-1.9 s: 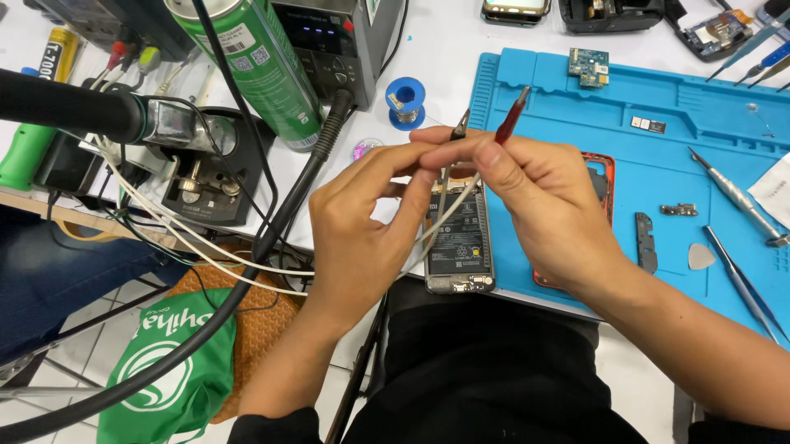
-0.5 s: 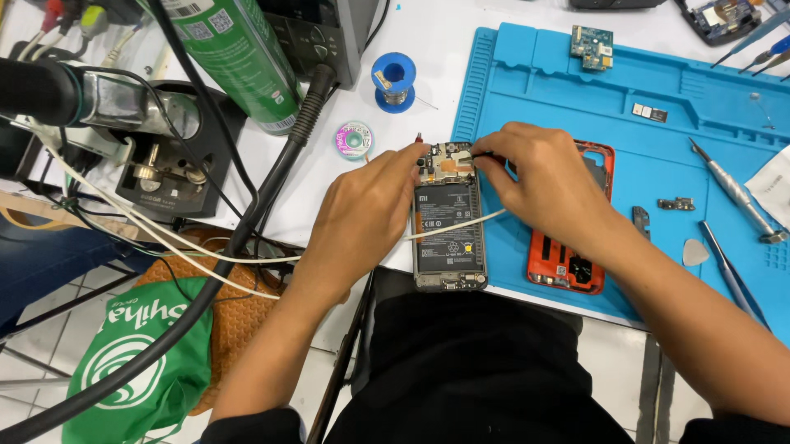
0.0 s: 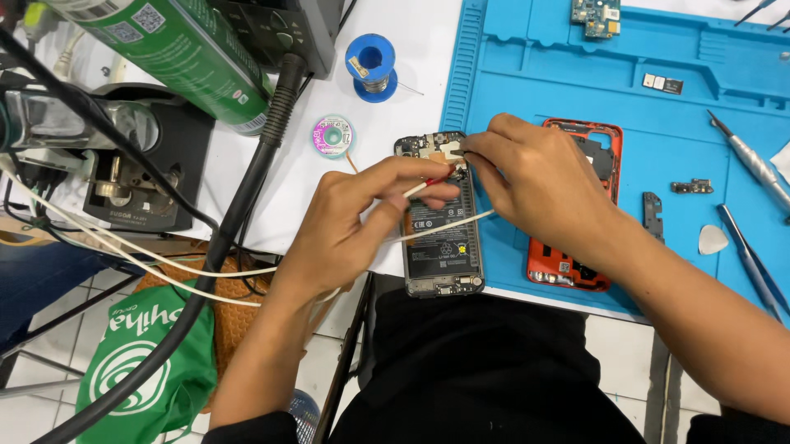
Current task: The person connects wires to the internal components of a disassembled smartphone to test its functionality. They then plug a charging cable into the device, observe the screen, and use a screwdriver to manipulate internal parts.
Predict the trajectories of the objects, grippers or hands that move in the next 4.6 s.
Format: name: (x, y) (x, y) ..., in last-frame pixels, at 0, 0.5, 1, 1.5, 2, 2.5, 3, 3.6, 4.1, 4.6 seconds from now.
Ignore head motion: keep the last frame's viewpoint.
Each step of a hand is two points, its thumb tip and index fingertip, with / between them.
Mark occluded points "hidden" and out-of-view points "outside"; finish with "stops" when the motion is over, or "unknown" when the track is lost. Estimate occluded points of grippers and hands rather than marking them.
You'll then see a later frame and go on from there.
red test probe with white lead: (433, 181) (434, 165) (439, 181) stops
left hand: (404, 197)/(447, 178) (441, 171)/(435, 174) (448, 192)/(456, 175) (446, 187)/(452, 178) (447, 188)/(453, 179) (443, 192)/(446, 186) (442, 192)/(446, 183) (447, 188)/(453, 182) stops
right hand: (473, 162)/(465, 153) (477, 164)/(471, 157) (477, 163)/(474, 160) (478, 164)/(473, 159) (475, 164)/(472, 160) (478, 166)/(468, 157) (475, 166)/(467, 157) (479, 159)/(473, 172) stops

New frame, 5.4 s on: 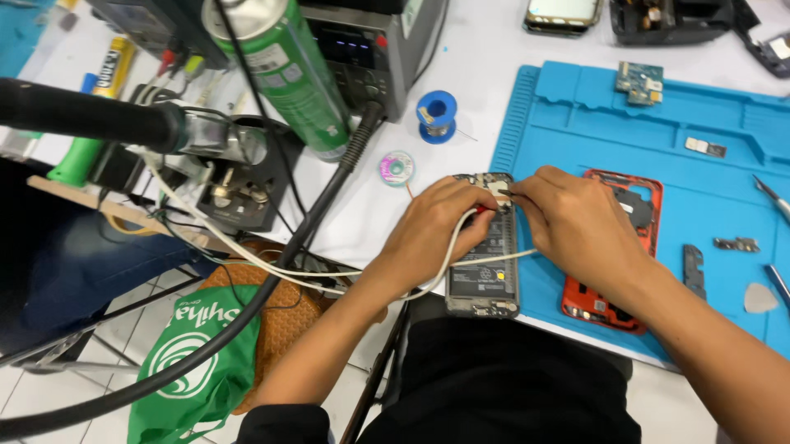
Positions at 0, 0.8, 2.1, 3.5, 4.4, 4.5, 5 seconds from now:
opened Redmi smartphone: (484, 248) (484, 248) (484, 248) (541, 275) (551, 333) stops
red test probe with white lead: (480, 210) (486, 204) (349, 343) (321, 334) stops
black test probe with white lead: (510, 194) (500, 189) (389, 362) hidden hidden hidden hidden
left hand: (491, 222)/(496, 216) (489, 213)/(494, 212) (346, 357)/(363, 349) (502, 357)/(499, 267) (538, 377)/(508, 371) (538, 376)/(503, 372) (542, 381)/(511, 371)
right hand: (520, 203)/(518, 206) (521, 194)/(516, 202) (390, 381)/(387, 374) (590, 313)/(557, 287) (599, 360)/(579, 313) (587, 361)/(585, 330) (600, 361)/(583, 334)

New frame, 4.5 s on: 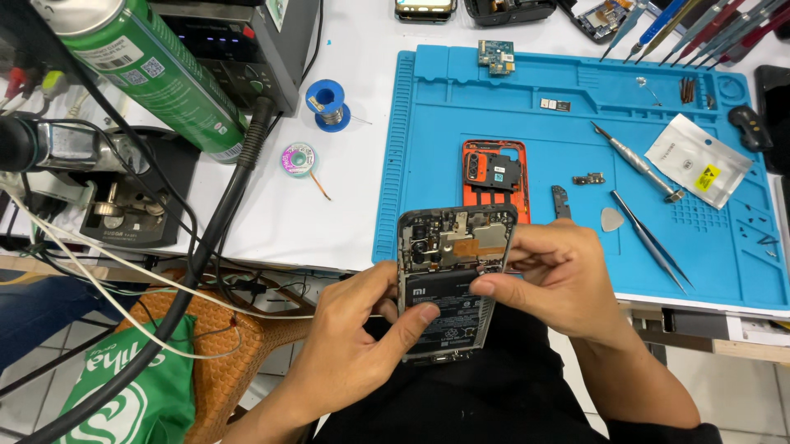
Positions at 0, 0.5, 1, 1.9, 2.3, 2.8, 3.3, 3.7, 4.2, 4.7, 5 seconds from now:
opened Redmi smartphone: (453, 281) (455, 280) (461, 288) (455, 281) (446, 275) (421, 258) (413, 252) (426, 250) (413, 268) (406, 275) (417, 276)
left hand: (435, 313)/(408, 319) (436, 315)/(414, 315) (440, 321)/(431, 303) (438, 311)/(414, 317) (431, 298)/(418, 300) (346, 306)/(381, 285) (197, 330)/(209, 323) (173, 264)/(167, 267) (53, 235)/(37, 237) (65, 226)/(50, 224) (98, 299)/(103, 304)
right hand: (474, 292)/(472, 269) (480, 287)/(468, 270) (490, 299)/(479, 274) (483, 275)/(483, 280) (479, 270)/(458, 245) (441, 282)/(420, 249) (419, 287)/(399, 260) (431, 284)/(415, 251) (416, 300)/(398, 267) (411, 307)/(390, 275) (417, 312)/(400, 278)

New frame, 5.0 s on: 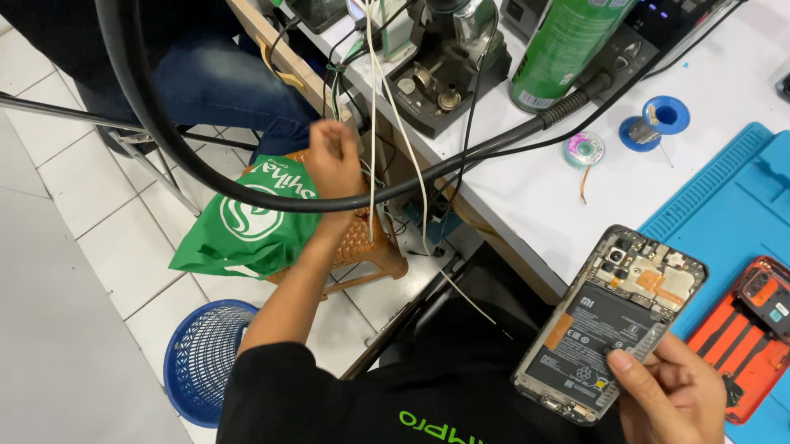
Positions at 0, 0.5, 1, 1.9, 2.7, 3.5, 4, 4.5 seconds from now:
opened Redmi smartphone: (610, 326) (621, 343) (574, 333) (549, 294) (465, 199) (433, 156) (456, 128) (460, 124)
black charging cable: (276, 39) (276, 39) (276, 39) (290, 26) (296, 38) hidden hidden hidden
left hand: (348, 134)/(346, 139) (387, 143)/(386, 154) (395, 220)/(400, 212) (298, 36)/(290, 27) (306, 43)/(301, 44) (305, 157)/(319, 145) (340, 179)/(348, 181) (342, 188)/(341, 195)
right hand: (615, 361)/(608, 318) (631, 382)/(620, 341) (587, 365)/(577, 319) (558, 324)/(555, 280) (471, 211)/(469, 187) (429, 162)/(440, 146) (435, 151)/(448, 122) (431, 151)/(450, 121)

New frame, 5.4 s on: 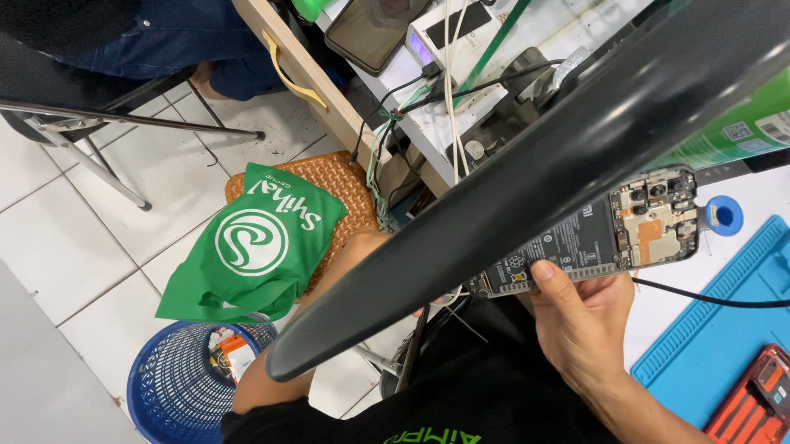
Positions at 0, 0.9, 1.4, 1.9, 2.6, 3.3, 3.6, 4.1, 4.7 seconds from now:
opened Redmi smartphone: (580, 241) (565, 229) (516, 243) (479, 209) (437, 191) (415, 186) (426, 193) (463, 216) (523, 244)
black charging cable: hidden (445, 278) (407, 295) (372, 270) (324, 235) (311, 242) (311, 239) hidden hidden
left hand: (427, 290)/(432, 284) (446, 289)/(457, 288) (423, 284)/(429, 287) (401, 271)/(397, 271) (352, 249)/(347, 257) (336, 243)/(335, 247) (338, 240)/(336, 234) (326, 237)/(329, 251) (417, 268)/(438, 245)
right hand: (539, 271)/(553, 231) (528, 275)/(550, 236) (482, 274)/(495, 243) (439, 279)/(480, 236) (391, 254)/(448, 198) (389, 253)/(422, 200) (402, 258)/(432, 210) (394, 272)/(435, 219) (431, 277)/(504, 194)

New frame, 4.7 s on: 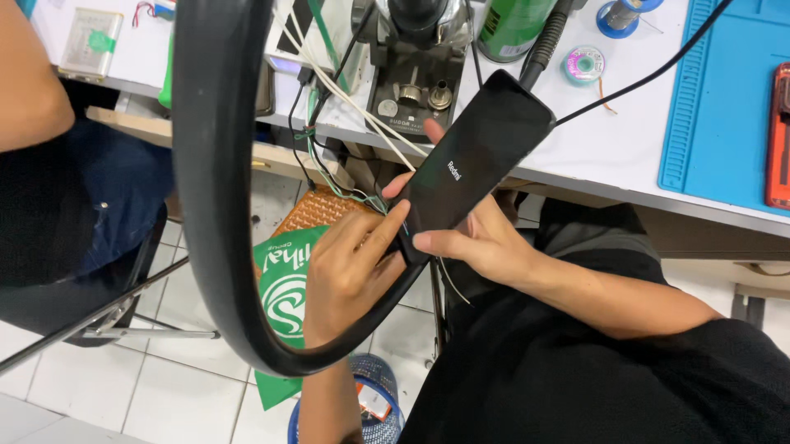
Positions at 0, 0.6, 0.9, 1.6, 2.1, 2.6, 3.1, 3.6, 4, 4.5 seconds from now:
opened Redmi smartphone: (472, 160) (513, 150) (528, 150) (525, 152) (499, 164) (435, 183) (416, 188) (432, 187) (433, 186) (426, 187)
black charging cable: hidden (452, 254) (458, 257) (443, 255) (396, 260) (355, 264) (344, 266) (354, 265) stops
left hand: (408, 242)/(406, 213) (482, 291)/(455, 231) (470, 272)/(431, 277) (432, 258)/(417, 263) (387, 264)/(394, 263) (364, 276)/(377, 270) (346, 273)/(361, 263) (357, 273)/(370, 265) stops
right hand: (416, 242)/(429, 133) (490, 225)/(442, 188) (504, 227)/(431, 133) (505, 231)/(429, 129) (466, 231)/(423, 128) (427, 229)/(394, 133) (404, 235)/(376, 140) (412, 238)/(386, 139) (416, 235)/(390, 138) (407, 233)/(385, 137)

